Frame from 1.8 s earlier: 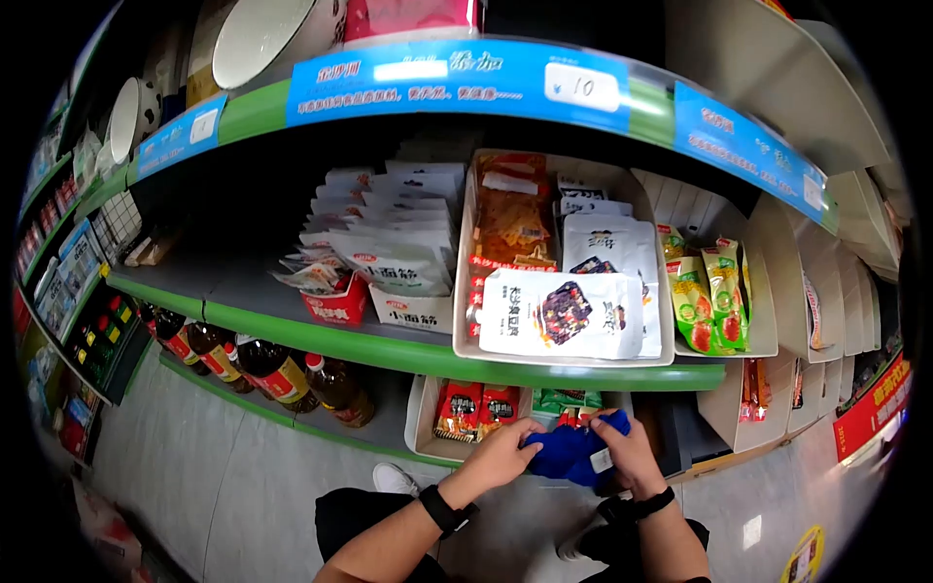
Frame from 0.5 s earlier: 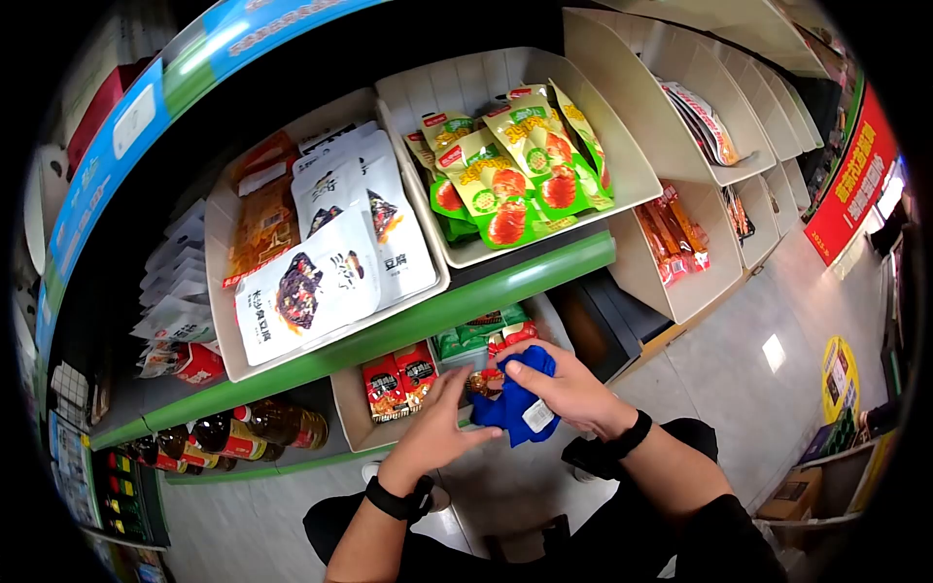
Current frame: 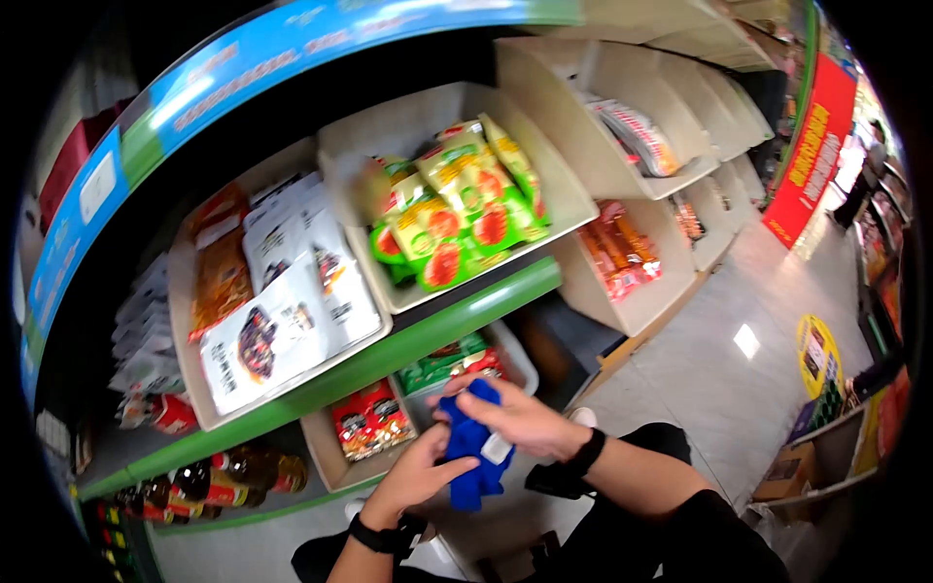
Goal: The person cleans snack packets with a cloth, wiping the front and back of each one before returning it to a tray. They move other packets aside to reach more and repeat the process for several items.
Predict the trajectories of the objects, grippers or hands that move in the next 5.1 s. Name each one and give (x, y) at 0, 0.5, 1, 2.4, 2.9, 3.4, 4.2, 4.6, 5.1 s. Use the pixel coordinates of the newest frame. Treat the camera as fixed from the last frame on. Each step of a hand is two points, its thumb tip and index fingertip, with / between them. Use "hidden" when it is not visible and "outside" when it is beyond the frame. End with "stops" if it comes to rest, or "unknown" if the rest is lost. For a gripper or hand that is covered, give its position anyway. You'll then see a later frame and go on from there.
blue cloth: (475, 445) (449, 425) (448, 412) (472, 440) (424, 443) (369, 454) (396, 472) (419, 468) (449, 463)
red snack packet: hidden hidden hidden hidden hidden hidden hidden (405, 437) (435, 469)
left hand: (474, 462)/(473, 437) (427, 425)/(418, 418) (407, 411)/(400, 415) (463, 453)/(448, 421) (433, 461)/(432, 454) (376, 464)/(372, 469) (388, 455)/(381, 421) (379, 413)/(401, 410) (418, 439)/(442, 439)
right hand: (459, 395)/(447, 394) (452, 432)/(449, 429) (479, 380)/(467, 370) (478, 407)/(472, 408) (450, 361)/(451, 367) (412, 340)/(419, 343) (441, 358)/(440, 357) (459, 452)/(451, 449) (452, 479)/(437, 415)

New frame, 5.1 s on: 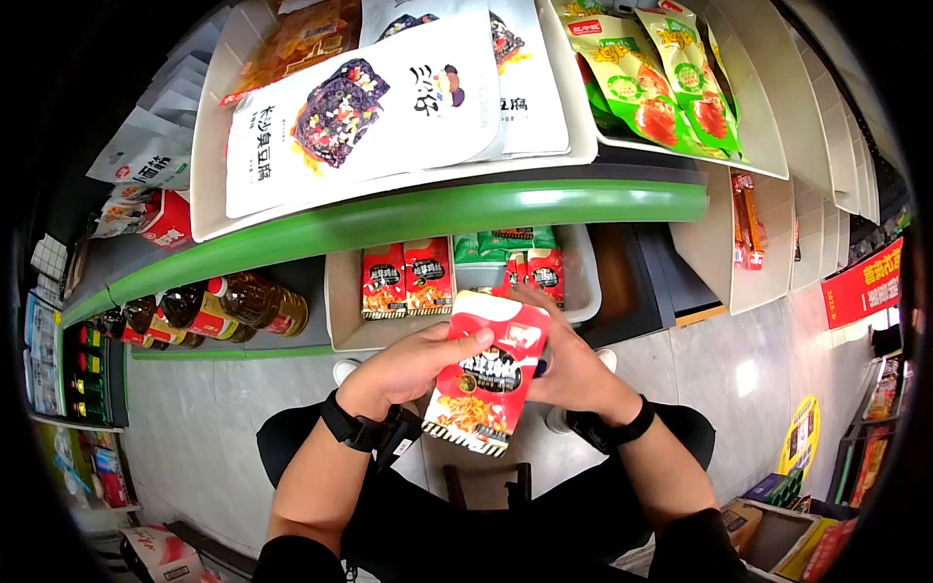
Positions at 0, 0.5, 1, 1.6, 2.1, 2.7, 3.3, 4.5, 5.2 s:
blue cloth: (500, 367) (537, 372) (489, 321) (506, 293) (489, 307) (478, 329) (473, 335) (463, 346) (513, 293)
red snack packet: (487, 370) (463, 381) (475, 371) (485, 355) (481, 374) (471, 390) (464, 376) (466, 393) (485, 357)
left hand: (486, 327)/(504, 335) (469, 344)/(485, 352) (453, 282)/(498, 292) (448, 280)/(511, 294) (455, 293)/(512, 302) (446, 292)/(498, 304) (441, 281)/(502, 288) (435, 288)/(511, 320) (490, 342)/(502, 315)
right hand: (498, 389)/(508, 303) (505, 383)/(500, 357) (486, 369)/(500, 309) (507, 336)/(515, 289) (492, 355)/(492, 305) (481, 383)/(466, 341) (480, 389)/(466, 349) (474, 400)/(461, 361) (522, 333)/(522, 293)

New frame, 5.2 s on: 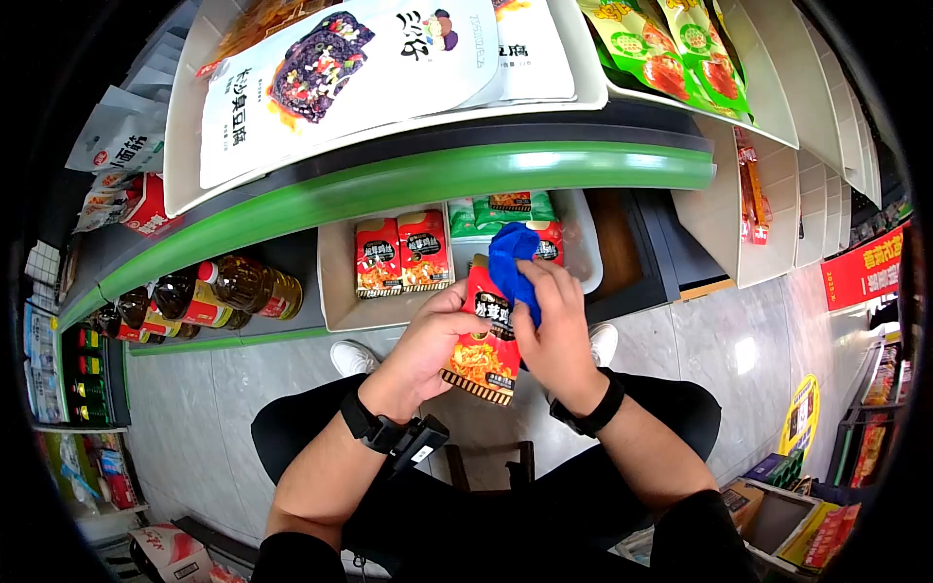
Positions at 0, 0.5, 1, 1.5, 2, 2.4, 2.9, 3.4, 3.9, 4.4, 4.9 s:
blue cloth: (513, 264) (507, 260) (471, 290) (555, 276) (472, 304) (533, 255) (476, 301) (485, 301) (463, 327) (470, 340) (447, 350)
red snack packet: (485, 332) (486, 335) (484, 348) (468, 297) (477, 295) (488, 309) (473, 305) (479, 321) (476, 295) (456, 288) (450, 283)
left hand: (490, 316)/(502, 287) (495, 320)/(507, 287) (492, 318)/(494, 281) (469, 294)/(479, 253) (455, 273)/(477, 265) (458, 263)/(493, 269) (446, 267)/(484, 267) (451, 259)/(496, 274) (435, 253)/(490, 258) (432, 250)/(465, 250) (416, 243)/(443, 241)
right hand: (523, 306)/(522, 264) (525, 307)/(514, 263) (504, 326)/(491, 275) (552, 274)/(551, 256) (493, 357)/(478, 312) (543, 286)/(539, 242) (488, 355)/(478, 315) (512, 325)/(502, 290) (480, 378)/(458, 353) (506, 355)/(492, 339) (480, 383)/(463, 356)

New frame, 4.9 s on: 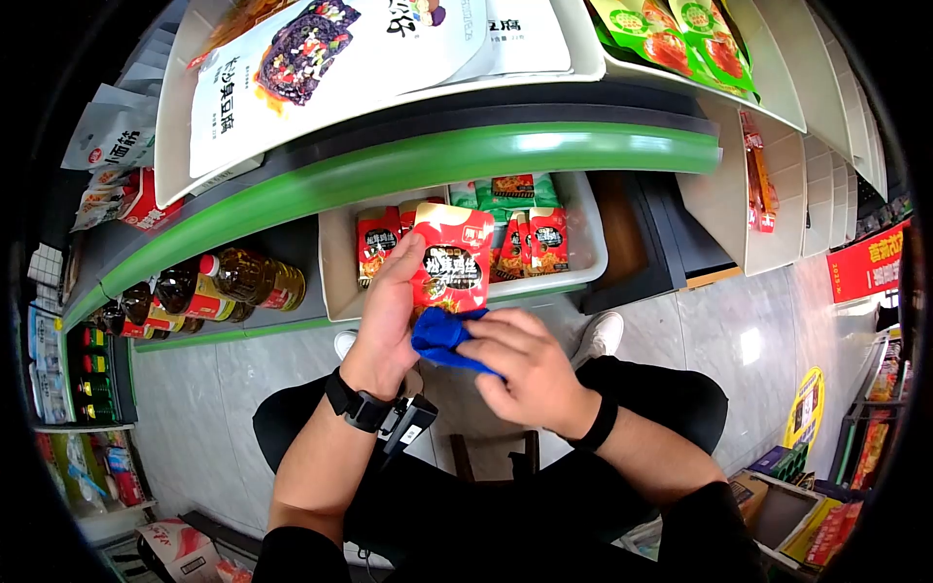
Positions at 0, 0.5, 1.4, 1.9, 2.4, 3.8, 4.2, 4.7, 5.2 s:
blue cloth: (448, 338) (471, 291) (520, 301) (509, 285) (455, 304) (479, 302) (526, 265) (501, 279) (531, 251)
red snack packet: (450, 270) (478, 311) (443, 265) (477, 252) (470, 254) (498, 277) (494, 314) (467, 276) (485, 281)
left hand: (415, 230)/(443, 227) (434, 245)/(490, 257) (410, 224)/(428, 220) (494, 268)/(459, 215) (418, 238)/(484, 239) (444, 260)/(500, 274) (482, 270)/(522, 272) (435, 241)/(478, 239) (451, 248)/(497, 249)
right hand: (482, 372)/(464, 345) (496, 343)/(478, 306) (544, 272)/(529, 258) (484, 326)/(492, 292) (479, 349)/(465, 319) (485, 354)/(478, 317) (529, 287)/(523, 251) (497, 333)/(490, 294) (531, 289)/(526, 251)

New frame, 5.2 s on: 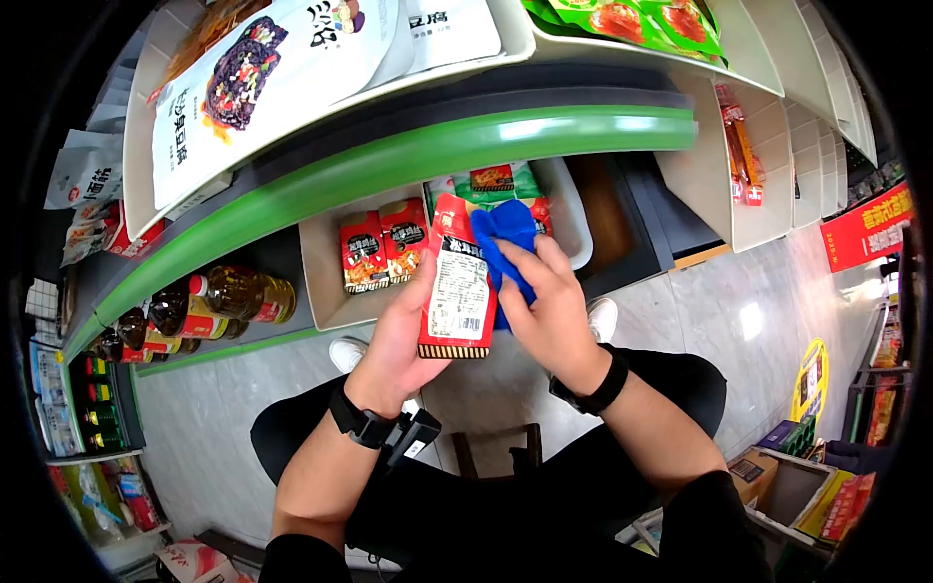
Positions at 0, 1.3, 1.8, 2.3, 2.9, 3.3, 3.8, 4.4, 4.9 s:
blue cloth: (504, 245) (452, 314) (493, 269) (497, 277) (504, 291) (469, 369) (435, 306) (454, 307) (462, 306)
red snack packet: (459, 280) (444, 263) (466, 304) (465, 314) (429, 280) (423, 275) (360, 251) stops
left hand: (422, 249)/(470, 246) (399, 243)/(458, 242) (445, 262)/(493, 266) (458, 263)/(502, 268) (434, 249)/(459, 246) (426, 269)/(430, 236) (361, 267)/(348, 237) (347, 272)/(337, 250) (381, 282)/(379, 259)
right hand: (508, 284)/(499, 245) (471, 357)/(454, 336) (500, 303)/(491, 268) (504, 297)/(493, 258) (506, 270)/(505, 262) (439, 308)/(432, 311) (410, 263)/(420, 290) (430, 268)/(442, 289) (439, 270)/(448, 288)

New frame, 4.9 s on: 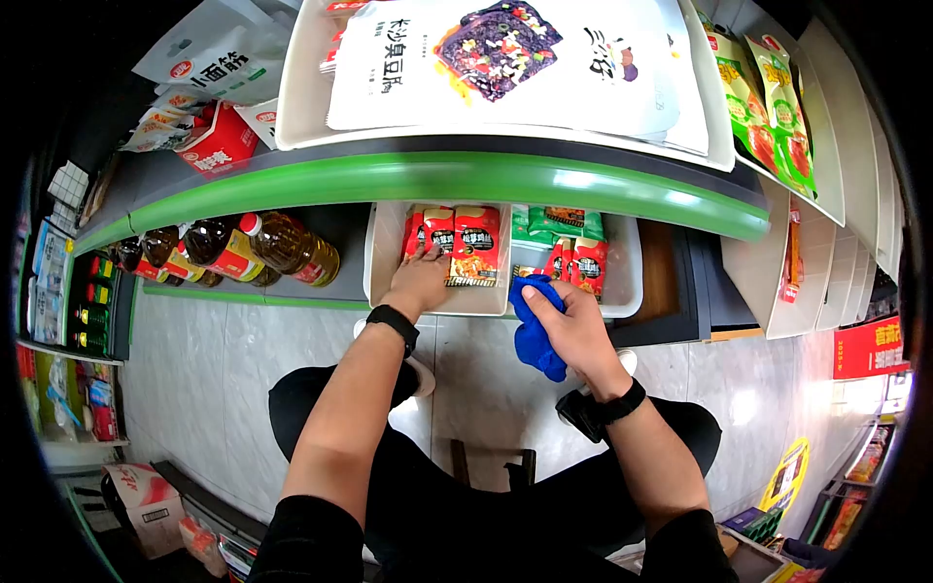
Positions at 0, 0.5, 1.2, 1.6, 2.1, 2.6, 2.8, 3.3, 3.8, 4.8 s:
blue cloth: (536, 325) (539, 327) (542, 329) (543, 329) (539, 330) (539, 330) (539, 330) (553, 319) (577, 285) (565, 276)
left hand: (440, 278)/(442, 255) (427, 269)/(420, 249) (436, 273)/(429, 245) (435, 271)/(430, 247) (435, 273)/(428, 240) (433, 271)/(441, 236) (437, 271)/(446, 241) (478, 258)/(470, 243) (527, 271)/(531, 256) (514, 276)/(517, 258)
right hand: (528, 287)/(526, 305) (528, 290)/(528, 309) (532, 295)/(533, 313) (530, 298)/(532, 316) (526, 303)/(533, 322) (525, 301)/(532, 321) (524, 301)/(532, 322) (544, 288)/(545, 306) (571, 236)/(578, 232) (573, 220)/(581, 217)

